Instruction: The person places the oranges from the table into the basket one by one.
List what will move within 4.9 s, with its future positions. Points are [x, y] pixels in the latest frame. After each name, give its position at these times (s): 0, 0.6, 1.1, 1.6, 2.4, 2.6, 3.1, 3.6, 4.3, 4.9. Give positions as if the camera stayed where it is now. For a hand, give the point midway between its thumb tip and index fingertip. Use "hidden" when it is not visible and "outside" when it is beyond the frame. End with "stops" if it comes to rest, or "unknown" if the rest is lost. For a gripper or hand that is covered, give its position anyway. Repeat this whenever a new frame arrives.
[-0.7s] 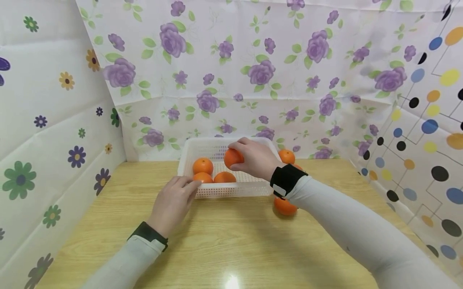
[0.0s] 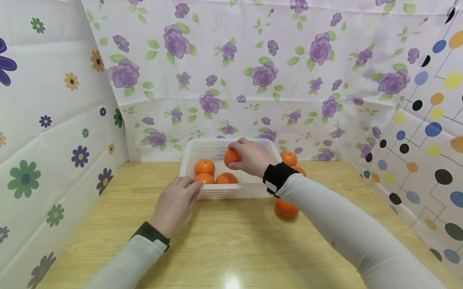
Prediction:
orange: [234, 158] [228, 158] [227, 159] [227, 161] [228, 162] [228, 162] [227, 163] [226, 168] stops
right hand: [226, 157] [222, 157] [221, 157] [220, 159] [220, 159] [220, 159] [219, 160] stops

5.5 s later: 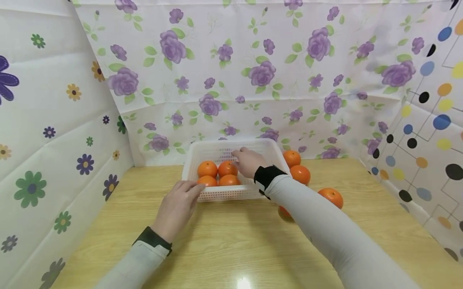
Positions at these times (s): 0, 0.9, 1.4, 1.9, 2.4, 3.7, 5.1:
right hand: [230, 159] [252, 162] [267, 173] [279, 180] [291, 186] [314, 194] [315, 199]

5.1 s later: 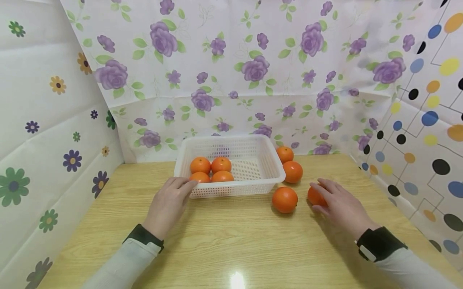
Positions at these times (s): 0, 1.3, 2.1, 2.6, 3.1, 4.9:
orange: [320, 196] [320, 196] [320, 195] [320, 195] [320, 195] [314, 179]
right hand: [307, 195] [306, 195] [306, 194] [307, 194] [307, 193] [302, 178]

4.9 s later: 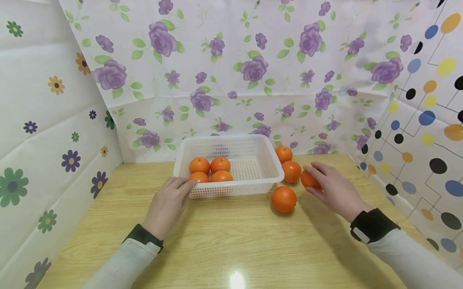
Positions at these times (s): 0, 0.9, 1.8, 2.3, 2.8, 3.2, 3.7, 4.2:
orange: [313, 178] [302, 168] [279, 160] [271, 158] [264, 157] [258, 157] [253, 160] [248, 164]
right hand: [301, 178] [290, 168] [269, 161] [262, 159] [254, 157] [248, 158] [244, 160] [240, 162]

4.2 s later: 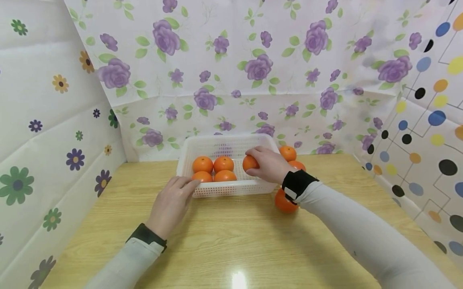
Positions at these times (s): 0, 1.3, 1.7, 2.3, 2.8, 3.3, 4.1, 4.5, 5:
orange: [252, 164] [246, 172] [246, 174] [247, 176] stops
right hand: [244, 162] [237, 170] [237, 171] [237, 173] [238, 174] [238, 174] [239, 168] [242, 165] [249, 165]

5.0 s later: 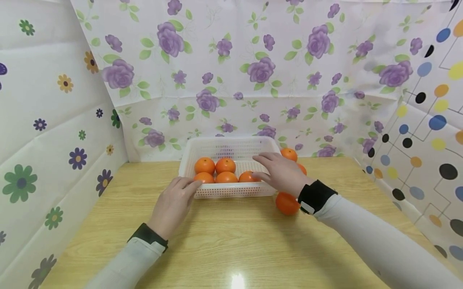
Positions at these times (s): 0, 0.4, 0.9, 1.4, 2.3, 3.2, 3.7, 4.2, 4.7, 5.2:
right hand: [250, 167] [256, 169] [262, 175] [267, 181] [274, 198] [278, 203] stops

